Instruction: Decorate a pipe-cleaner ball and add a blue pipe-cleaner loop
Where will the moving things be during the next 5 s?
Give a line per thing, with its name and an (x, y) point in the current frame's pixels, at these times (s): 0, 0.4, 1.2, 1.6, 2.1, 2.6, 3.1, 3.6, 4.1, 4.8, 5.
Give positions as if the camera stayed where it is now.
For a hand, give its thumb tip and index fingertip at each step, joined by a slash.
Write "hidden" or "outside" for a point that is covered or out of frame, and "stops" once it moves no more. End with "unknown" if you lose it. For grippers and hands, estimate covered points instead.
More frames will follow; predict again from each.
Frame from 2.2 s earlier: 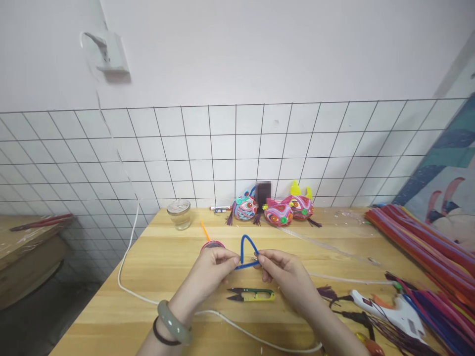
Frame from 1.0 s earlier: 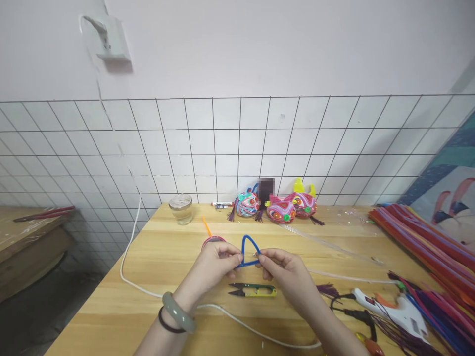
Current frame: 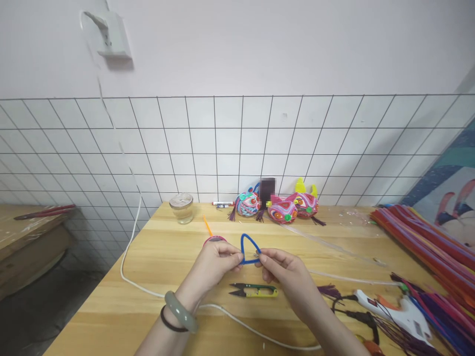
blue pipe cleaner: (249, 251) (249, 249) (248, 249) (247, 248) (242, 245) (255, 261) (259, 266) (259, 267) (275, 249) (270, 252) (270, 252)
left hand: (248, 255)/(246, 263) (247, 254)/(245, 261) (247, 253)/(246, 261) (244, 252)/(242, 260) (239, 249)/(237, 257) (250, 265)/(251, 271) (254, 271)/(255, 277) (247, 263)/(245, 256) (258, 259)/(257, 269) (259, 255)/(256, 261) (259, 256)/(256, 263)
right hand: (259, 255)/(257, 256) (261, 253)/(257, 259) (258, 255)/(255, 260) (262, 253)/(257, 255) (261, 252)/(256, 255) (256, 259)/(253, 260) (251, 264)/(256, 272) (250, 267)/(255, 272) (271, 246)/(273, 250) (267, 251)/(268, 256) (266, 251)/(267, 255)

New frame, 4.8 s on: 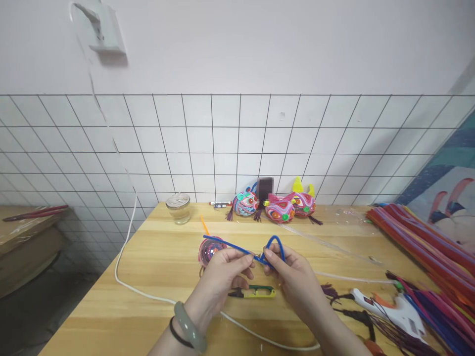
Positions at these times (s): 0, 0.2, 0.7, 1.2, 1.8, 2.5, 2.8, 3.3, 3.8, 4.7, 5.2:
blue pipe cleaner: (268, 253) (268, 253) (267, 253) (265, 255) (265, 255) (264, 255) (264, 256) (264, 256) (263, 256) (260, 259) (259, 260)
right hand: (264, 252)/(266, 256) (264, 252)/(265, 256) (262, 253)/(263, 257) (261, 254)/(263, 260) (259, 256)/(263, 261) (259, 256)/(262, 260) (258, 255)/(261, 260) (259, 256)/(262, 261) (258, 256)/(261, 262) (256, 260)/(258, 266) (254, 260)/(256, 266)

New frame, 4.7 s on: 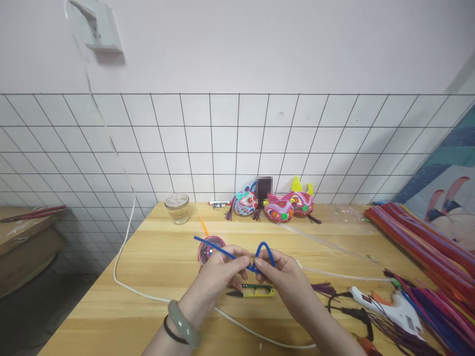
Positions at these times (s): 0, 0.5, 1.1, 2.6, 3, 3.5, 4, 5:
blue pipe cleaner: (259, 258) (258, 259) (255, 263) (241, 256) (243, 258) (245, 256) (246, 256) (252, 250)
left hand: (253, 257)/(251, 259) (252, 254)/(251, 261) (253, 254)/(253, 261) (239, 244)/(240, 251) (244, 248)/(243, 254) (242, 246)/(243, 252) (245, 251)/(243, 255) (244, 251)/(245, 252)
right hand: (255, 260)/(257, 266) (253, 260)/(255, 265) (248, 265)/(248, 271) (253, 261)/(250, 261) (255, 258)/(253, 264) (256, 258)/(255, 263) (256, 259)/(255, 262) (262, 250)/(262, 253)

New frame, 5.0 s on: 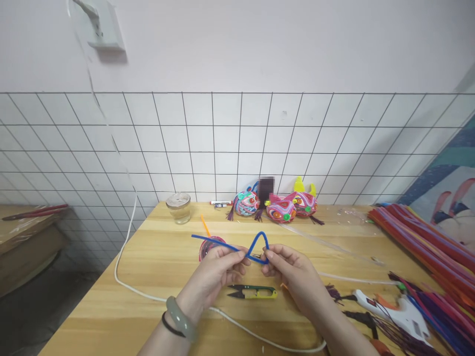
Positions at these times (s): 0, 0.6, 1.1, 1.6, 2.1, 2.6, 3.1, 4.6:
blue pipe cleaner: (255, 251) (255, 257) (262, 267) (261, 270) (262, 270) (262, 269) (262, 268) (263, 264)
left hand: (246, 252)/(247, 253) (247, 252)/(250, 263) (257, 258)/(254, 281) (256, 256)/(252, 281) (256, 257)/(254, 285) (256, 258)/(256, 285) (256, 257)/(256, 282) (252, 267)/(249, 277)
right hand: (265, 252)/(265, 254) (261, 257)/(257, 251) (261, 256)/(260, 261) (259, 260)/(258, 265) (257, 263)/(258, 264) (256, 266)/(258, 264) (255, 264)/(258, 268) (254, 264)/(262, 275)

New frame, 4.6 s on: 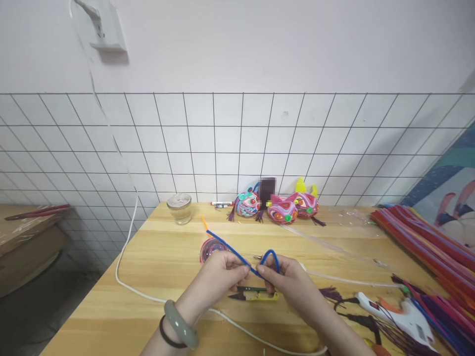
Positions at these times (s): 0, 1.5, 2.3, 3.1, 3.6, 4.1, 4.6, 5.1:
left hand: (254, 269)/(251, 279) (257, 272)/(259, 283) (255, 269)/(251, 279) (255, 278)/(255, 288) (258, 282)/(254, 295) (256, 281)/(252, 290) (253, 276)/(250, 285) (249, 262)/(243, 275)
right hand: (255, 266)/(263, 277) (258, 263)/(269, 276) (257, 265)/(266, 277) (252, 272)/(264, 283) (253, 275)/(263, 285) (255, 276)/(258, 285) (256, 280)/(254, 280) (256, 276)/(260, 285)

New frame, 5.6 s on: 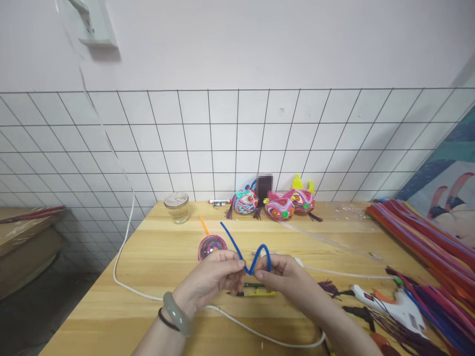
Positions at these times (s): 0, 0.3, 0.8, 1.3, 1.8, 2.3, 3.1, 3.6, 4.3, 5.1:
blue pipe cleaner: (256, 260) (257, 263) (258, 264) (257, 262) (262, 250) (264, 245) (264, 245) (265, 245) (260, 247) (254, 244)
left hand: (249, 262)/(242, 273) (249, 266)/(247, 277) (249, 268)/(253, 278) (248, 265)/(250, 276) (245, 245)/(243, 253) (251, 255)/(255, 247) (250, 247)/(253, 251) (258, 261)/(260, 257) (255, 256)/(253, 257) (248, 251)/(248, 253)
right hand: (253, 271)/(256, 280) (254, 273)/(257, 281) (254, 273)/(252, 284) (252, 270)/(253, 277) (256, 257)/(259, 270) (259, 253)/(261, 265) (259, 251)/(262, 265) (259, 252)/(262, 267) (258, 255)/(256, 268) (258, 257)/(245, 255)

